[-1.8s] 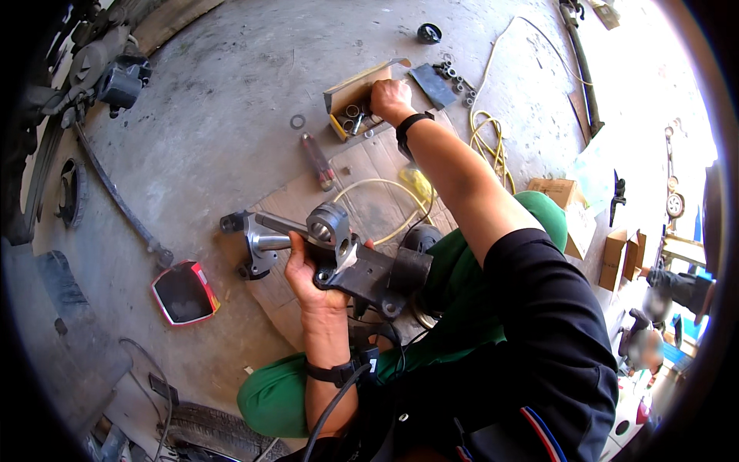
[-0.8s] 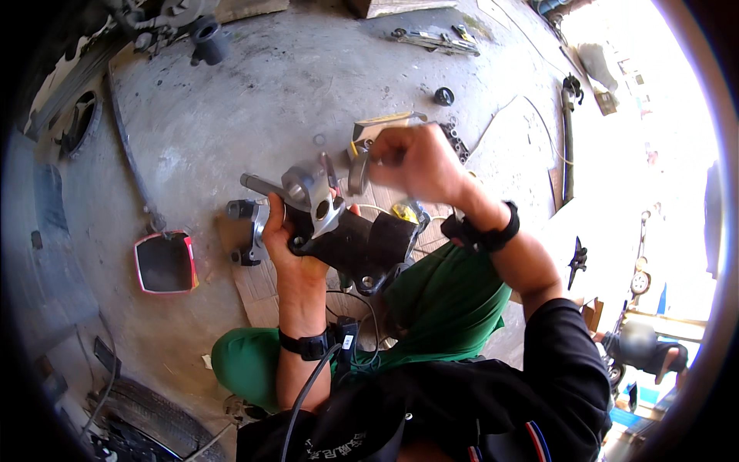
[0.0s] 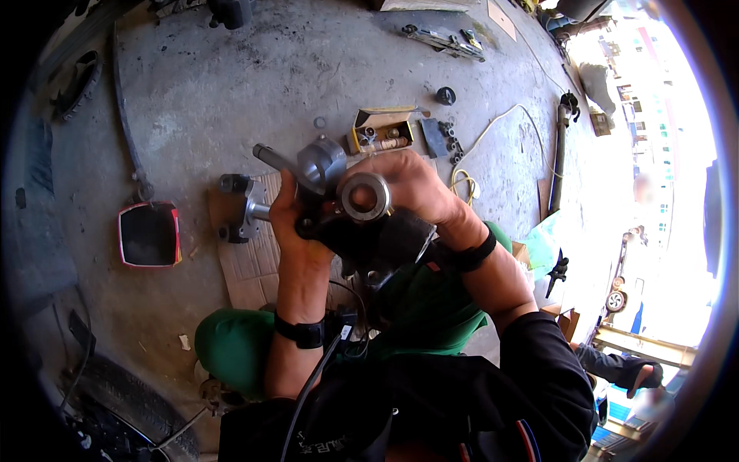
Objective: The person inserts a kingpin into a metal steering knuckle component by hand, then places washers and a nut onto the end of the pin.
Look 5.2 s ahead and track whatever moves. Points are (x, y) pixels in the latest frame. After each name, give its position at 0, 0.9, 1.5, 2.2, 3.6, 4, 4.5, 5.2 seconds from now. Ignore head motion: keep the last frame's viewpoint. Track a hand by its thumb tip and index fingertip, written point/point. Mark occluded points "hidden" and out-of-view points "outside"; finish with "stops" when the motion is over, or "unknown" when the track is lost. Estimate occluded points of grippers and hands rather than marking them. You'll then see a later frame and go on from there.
black steering knuckle with steel spindle: (352, 228) (346, 239) (334, 237) (332, 229) (343, 226) (368, 203) (388, 196) (385, 210)
round steel thrust bearing: (364, 196) (367, 207) (345, 164) (338, 155) (339, 192) (363, 167) (381, 159) (377, 181)
left hand: (280, 171)/(318, 155) (279, 182)/(315, 167) (260, 183)/(293, 161) (262, 181)/(296, 158) (278, 172)/(311, 149) (308, 149)/(342, 131) (323, 154)/(358, 132) (341, 174)/(369, 159)
right hand: (358, 200)/(341, 186) (355, 213)/(332, 209) (342, 167)/(325, 172) (346, 158)/(340, 150) (351, 208)/(341, 158) (412, 194)/(413, 161) (379, 230)/(382, 185) (376, 224)/(382, 193)

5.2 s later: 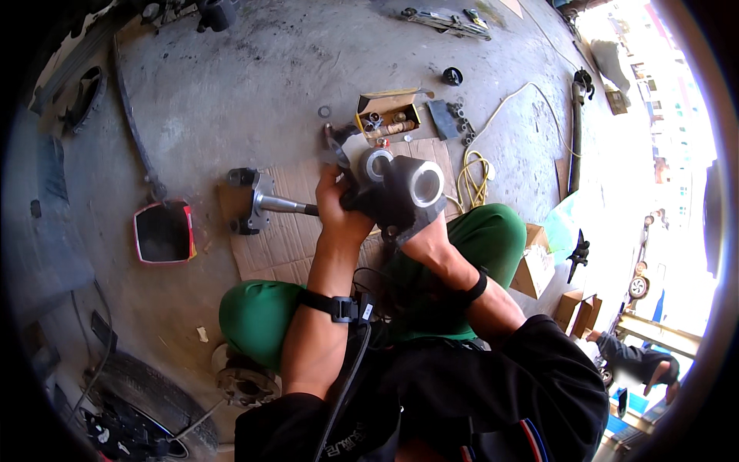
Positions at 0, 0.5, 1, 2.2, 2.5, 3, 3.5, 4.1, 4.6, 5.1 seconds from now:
round steel thrust bearing: (376, 165) (377, 184) (377, 189) (368, 186) (366, 184) (366, 184) (365, 184) (362, 179) (365, 182) (371, 172)
left hand: (341, 161)/(369, 143) (351, 183)/(372, 171) (347, 188)/(366, 178) (370, 186)/(352, 169) (369, 184)/(350, 168) (366, 184)/(343, 172) (367, 184)/(344, 175) (364, 177)/(354, 169) (338, 177)/(353, 172) (345, 163)/(362, 155)
right hand: (377, 209)/(381, 177) (374, 207)/(380, 187) (372, 211)/(380, 195) (373, 206)/(375, 196) (371, 204)/(372, 193) (371, 206)/(372, 191) (370, 202)/(372, 190) (367, 199)/(369, 191) (364, 201)/(364, 189) (371, 206)/(375, 192)

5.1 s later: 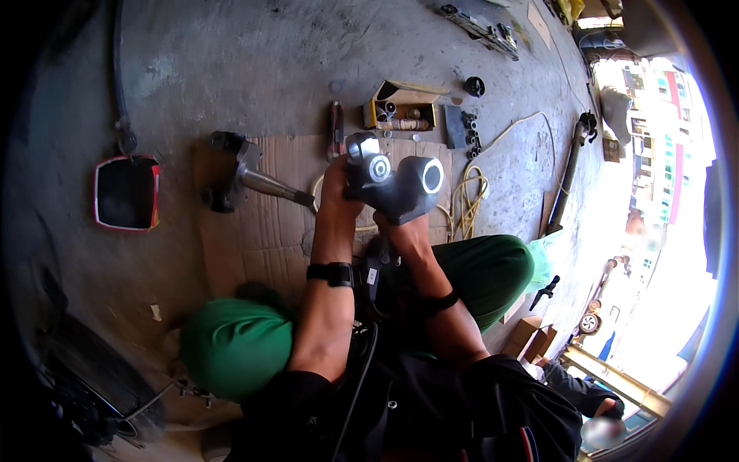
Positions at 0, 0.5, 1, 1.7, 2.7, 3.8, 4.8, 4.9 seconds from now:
black steering knuckle with steel spindle: (393, 188) (373, 115) (376, 59) (369, 0) outside outside outside outside
round steel thrust bearing: (378, 169) (345, 91) (347, 46) outside outside hidden hidden hidden
left hand: (348, 150)/(368, 146) (304, 93)/(330, 81) (295, 55)/(320, 48) (355, 53)/(359, 36) (286, 18)/(309, 4) outside outside outside
right hand: (373, 209)/(379, 193) (375, 179)/(371, 143) (411, 119)/(402, 117) (363, 46)/(360, 54) (286, 11)/(295, 15) outside/(292, 3) outside outside

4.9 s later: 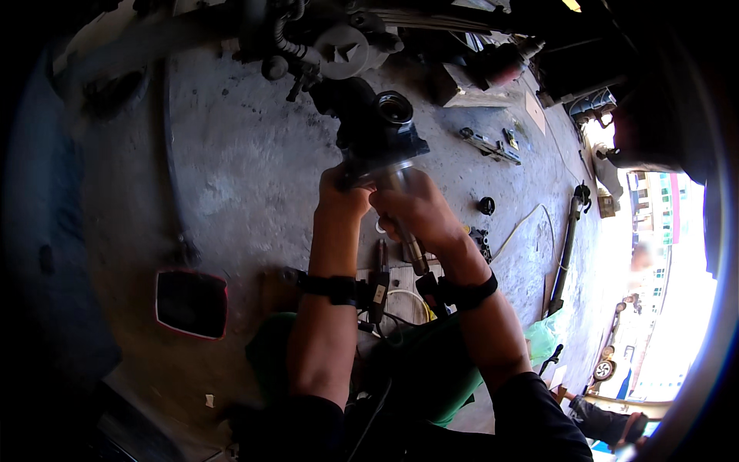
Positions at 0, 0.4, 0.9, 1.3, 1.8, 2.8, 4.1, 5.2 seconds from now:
black steering knuckle with steel spindle: (380, 140) (378, 148) (390, 174) (426, 226) (412, 273) (387, 279) (374, 284) (370, 292)
round steel thrust bearing: hidden hidden (369, 172) (412, 210) (409, 259) (380, 266) (370, 271) (361, 283)
small yellow cardboard parts box: (461, 249) (461, 249) (461, 249) (461, 249) (461, 249) (461, 249) (439, 240) (427, 236)
left hand: (364, 165)/(368, 154) (344, 165)/(363, 156) (355, 176)/(366, 165) (381, 192)/(399, 184) (398, 234)/(410, 240) (371, 242)/(379, 243) (363, 245)/(376, 251) (349, 255)/(363, 262)
right hand: (377, 199)/(375, 196) (385, 211)/(380, 213) (397, 233)/(393, 231) (425, 266)/(422, 259) (409, 291)/(411, 267) (383, 291)/(382, 278) (419, 253)/(424, 244) (377, 223)/(376, 218)

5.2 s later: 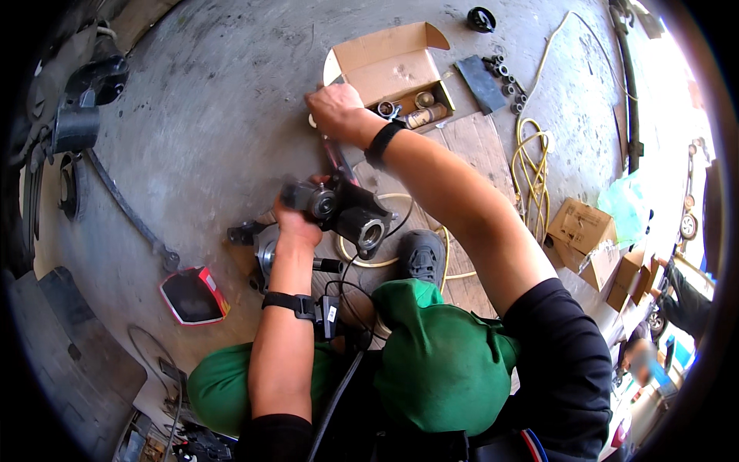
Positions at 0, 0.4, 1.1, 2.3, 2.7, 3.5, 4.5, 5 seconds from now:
black steering knuckle with steel spindle: (341, 211) (329, 212) (334, 214) (321, 213) (322, 218) (311, 208) (303, 199) (303, 204)
round steel thrust bearing: (323, 204) (312, 206) (318, 210) (305, 206) (306, 210) (293, 201) (286, 192) (287, 196)
thin metal shim washer: (313, 120) (291, 98) (292, 98) (445, 151) (427, 142) hidden (582, 272) (573, 270)
left hand: (291, 179)/(313, 177) (284, 182)/(309, 179) (285, 189)/(309, 183) (283, 182)/(299, 181) (282, 185)/(297, 186) (280, 182)/(295, 175) (274, 177)/(290, 169) (274, 180)/(289, 170)
right hand: (319, 115)/(317, 109) (438, 137)/(447, 137) (307, 101)/(307, 93) (448, 151)/(453, 152) (430, 143)/(436, 139) (602, 244)/(602, 246) (581, 271)/(579, 272) (574, 268)/(571, 269)

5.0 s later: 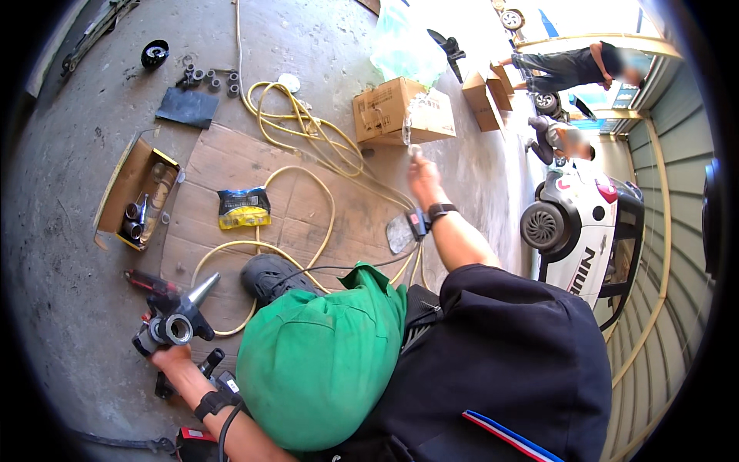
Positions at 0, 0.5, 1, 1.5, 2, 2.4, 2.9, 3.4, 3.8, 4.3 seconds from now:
black steering knuckle with steel spindle: (173, 323) (172, 323) (178, 316) (184, 303) (188, 297) (193, 275) (190, 290) (189, 290) (187, 301) (184, 306)
round steel thrust bearing: (159, 329) (156, 328) (165, 323) (170, 311) (172, 305) (173, 303) (174, 301) (175, 298) (173, 310) (170, 315)
thin metal shim washer: (415, 151) (356, 173) (244, 222) (153, 294) (146, 302) (152, 268) (164, 223) (181, 180) (190, 163) hidden
left hand: (141, 328)/(143, 311) (143, 327)/(144, 310) (142, 325)/(146, 308) (144, 322)/(149, 305) (142, 313)/(148, 301) (147, 298)/(150, 291) (145, 304)/(149, 294) (146, 313)/(149, 299) (147, 319)/(152, 303) (144, 323)/(149, 310)
right hand: (415, 147)/(413, 152) (407, 148)/(411, 149) (253, 222)/(254, 215) (155, 292)/(147, 291) (163, 329)/(152, 295) (169, 335)/(161, 294) (163, 333)/(159, 296) (166, 175)/(188, 178) (180, 154)/(201, 160) (244, 200)/(275, 191)

